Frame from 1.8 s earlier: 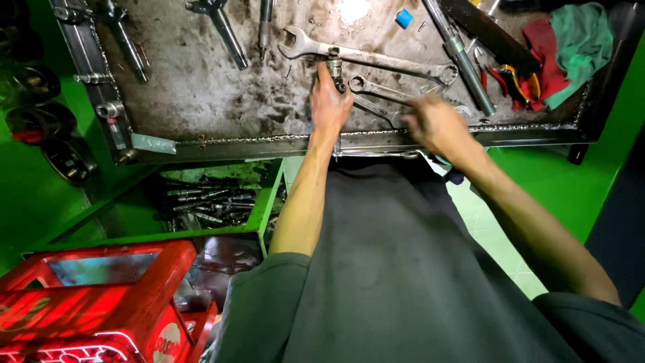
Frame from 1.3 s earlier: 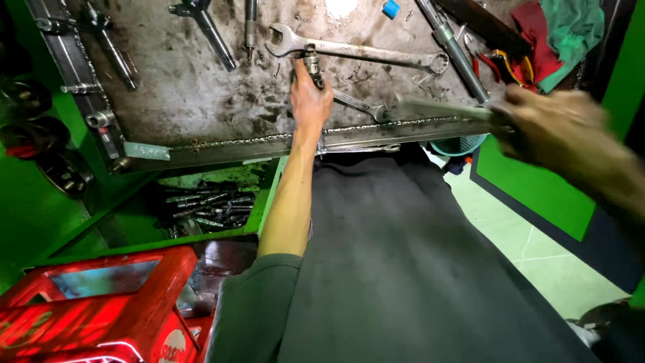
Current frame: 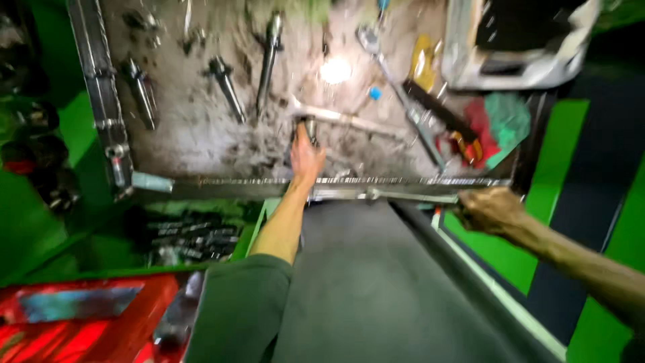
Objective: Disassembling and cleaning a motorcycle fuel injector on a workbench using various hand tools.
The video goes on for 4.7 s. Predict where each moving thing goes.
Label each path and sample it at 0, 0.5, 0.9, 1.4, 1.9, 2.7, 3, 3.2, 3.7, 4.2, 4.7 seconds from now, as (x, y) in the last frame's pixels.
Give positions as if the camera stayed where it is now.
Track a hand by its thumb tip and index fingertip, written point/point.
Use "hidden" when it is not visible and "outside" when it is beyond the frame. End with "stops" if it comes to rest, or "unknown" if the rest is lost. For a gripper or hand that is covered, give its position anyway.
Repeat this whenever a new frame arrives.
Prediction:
dark steel fuel injector: (310, 146) (306, 138) (315, 150) (309, 143) (311, 147) (312, 148) (302, 140) (290, 132) (259, 137) (312, 53) (316, 37)
medium-long combination wrench: (428, 199) (423, 187) (431, 195) (427, 197) (430, 189) (368, 149) stops
short combination wrench: (345, 194) (339, 185) (347, 195) (342, 192) (344, 192) (336, 198) (343, 200) (373, 157) (362, 151) (347, 150) (369, 146)
left hand: (318, 141)/(304, 125) (316, 134)/(303, 121) (316, 135)/(308, 128) (316, 137)/(304, 126) (318, 135)/(305, 122) (320, 141)/(302, 118) (313, 125)/(297, 112) (303, 130)/(287, 108) (268, 140)/(251, 114) (325, 65)/(312, 33) (315, 20)/outside
right hand: (464, 217)/(466, 203) (444, 207)/(467, 197) (444, 201)/(462, 192) (444, 209)/(468, 205) (453, 199)/(469, 194) (344, 198)/(346, 186) (369, 206)/(373, 201) (388, 174)/(384, 164) (372, 162)/(372, 154) (358, 158)/(357, 150) (380, 157)/(380, 150)

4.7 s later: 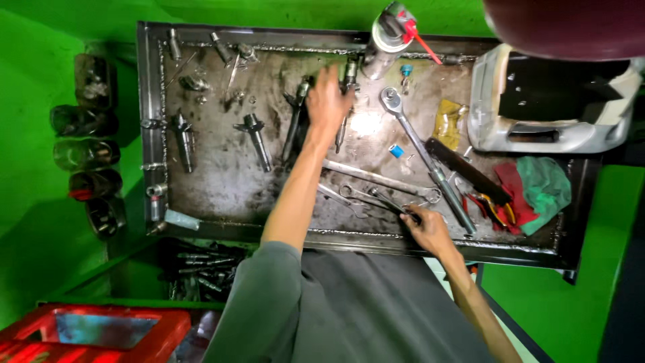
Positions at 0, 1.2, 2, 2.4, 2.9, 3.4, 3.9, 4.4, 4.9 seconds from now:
dark steel fuel injector: (346, 103) (339, 142) stops
dark steel fuel injector: (296, 119) (299, 202) (294, 211) (298, 212) (305, 210) (310, 206) (315, 194) stops
short combination wrench: (334, 195) (334, 195) (330, 199) (337, 209) (337, 212) (343, 212) stops
short combination wrench: (393, 205) (393, 199) (392, 202) (392, 202) (392, 202) (392, 202) (389, 207) (326, 261) (328, 252)
left hand: (347, 88)/(337, 66) (304, 190)/(302, 186) (303, 196)/(301, 192) (305, 195)/(302, 189) (319, 210)/(311, 189) (318, 197)/(307, 183) (322, 187)/(307, 167) stops
right hand: (404, 217)/(405, 208) (377, 214)/(380, 203) (360, 217)/(353, 204) (353, 223)/(352, 205) (350, 224)/(349, 216) (417, 215)/(409, 198) (399, 218)/(407, 209) (344, 271)/(334, 260) (346, 263)/(338, 254)

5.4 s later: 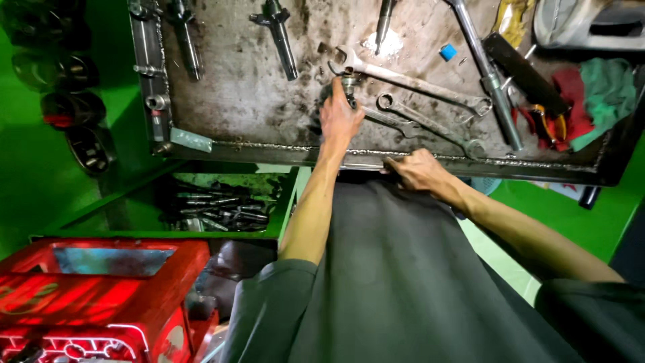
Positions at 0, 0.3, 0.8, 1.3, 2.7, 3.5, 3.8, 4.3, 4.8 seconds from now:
medium-long combination wrench: (430, 125) (430, 125) (430, 125) (430, 125) (525, 198) (473, 171) (476, 168) (439, 124) (439, 124)
short combination wrench: (375, 167) (366, 169) (365, 173) (369, 170) (380, 173) (374, 170) (376, 168) (378, 167) (366, 177)
right hand: (399, 173)/(383, 158) (387, 176)/(374, 167) (378, 182)/(375, 184) (393, 177)/(384, 167) (525, 212)/(514, 201) (487, 198)/(477, 169) (487, 173)/(493, 163) (393, 163)/(396, 152) (386, 188)/(379, 187)

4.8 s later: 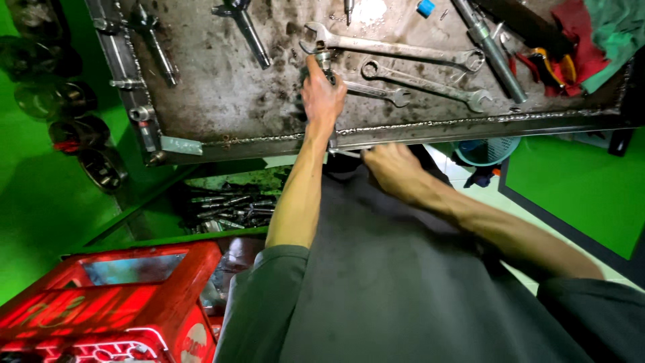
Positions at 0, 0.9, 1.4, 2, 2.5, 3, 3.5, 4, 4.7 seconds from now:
medium-long combination wrench: (426, 86) (472, 98) (480, 164) (482, 143) (482, 140) (482, 129) (479, 121) (496, 112) (412, 66)
short combination wrench: (358, 153) (372, 151) (372, 151) (373, 148) (370, 149) (372, 143) (366, 133) (369, 142) (359, 139)
left hand: (335, 76)/(315, 58) (333, 80)/(314, 60) (332, 85)/(311, 65) (335, 71)/(325, 62) (337, 80)/(318, 63) (337, 72)/(320, 56) (339, 71)/(322, 55) (334, 73)/(320, 58) (336, 59)/(321, 36)
right hand: (379, 162)/(372, 162) (500, 128)/(487, 97) (558, 172)/(497, 151) (534, 142)/(533, 136) (526, 147)/(526, 129) (526, 143)/(524, 120) (523, 142)/(525, 124) (557, 112)/(563, 110) (395, 142)/(388, 141)

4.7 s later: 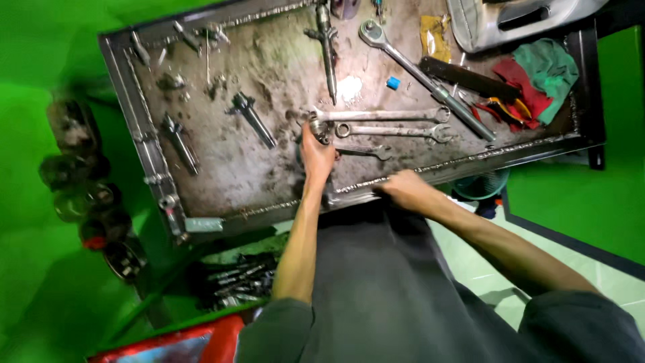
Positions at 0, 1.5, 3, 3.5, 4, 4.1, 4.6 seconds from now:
dark steel fuel injector: (321, 151) (394, 89) (374, 90) (390, 75) (377, 76) (386, 77) (382, 87)
short combination wrench: (361, 196) (409, 140) stops
yellowish piece of sandpaper: (435, 38) (433, 43) (422, 84) (435, 115) (426, 96) (423, 99) (434, 90)
left hand: (330, 135)/(315, 120) (401, 102)/(400, 100) (385, 103)/(371, 103) (425, 89)/(407, 87) (413, 82)/(398, 77) (416, 84)/(402, 83) (397, 87)/(378, 110)
right hand: (393, 193)/(387, 193) (433, 28)/(434, 19) (423, 33)/(418, 46) (413, 74)/(416, 76) (417, 69)/(412, 57) (414, 68)/(409, 55) (437, 38)/(423, 45)

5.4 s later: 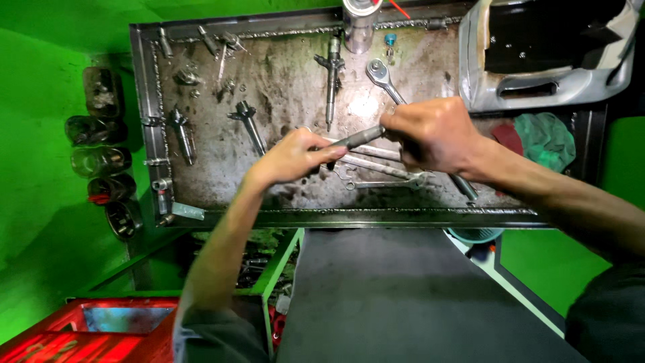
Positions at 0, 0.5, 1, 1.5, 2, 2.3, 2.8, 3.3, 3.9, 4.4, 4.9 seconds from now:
dark steel fuel injector: (341, 145) (351, 153) (344, 143) (355, 163) (354, 180) (348, 165) (352, 174) (352, 189) (355, 175) (308, 129) (293, 91)
yellowish piece of sandpaper: (411, 151) (422, 160) (421, 162) (441, 192) (441, 189) (443, 197) (434, 186) (433, 185) (432, 183) (456, 145) (467, 178)
left hand: (339, 155)/(319, 163) (349, 162)/(333, 174) (355, 160)/(328, 163) (359, 180)/(330, 179) (361, 196)/(337, 204) (363, 178)/(340, 184) (353, 180)/(329, 194) (359, 187)/(329, 211) (359, 186)/(332, 199) (309, 134)/(300, 155) (295, 97)/(289, 103)
right hand: (403, 133)/(384, 124) (404, 146)/(396, 130) (403, 139)/(400, 132) (423, 160)/(408, 153) (426, 170)/(416, 167) (417, 162)/(421, 161) (414, 160)/(410, 156) (411, 162)/(408, 163) (417, 166)/(409, 164) (457, 124)/(456, 121) (458, 163)/(457, 151)

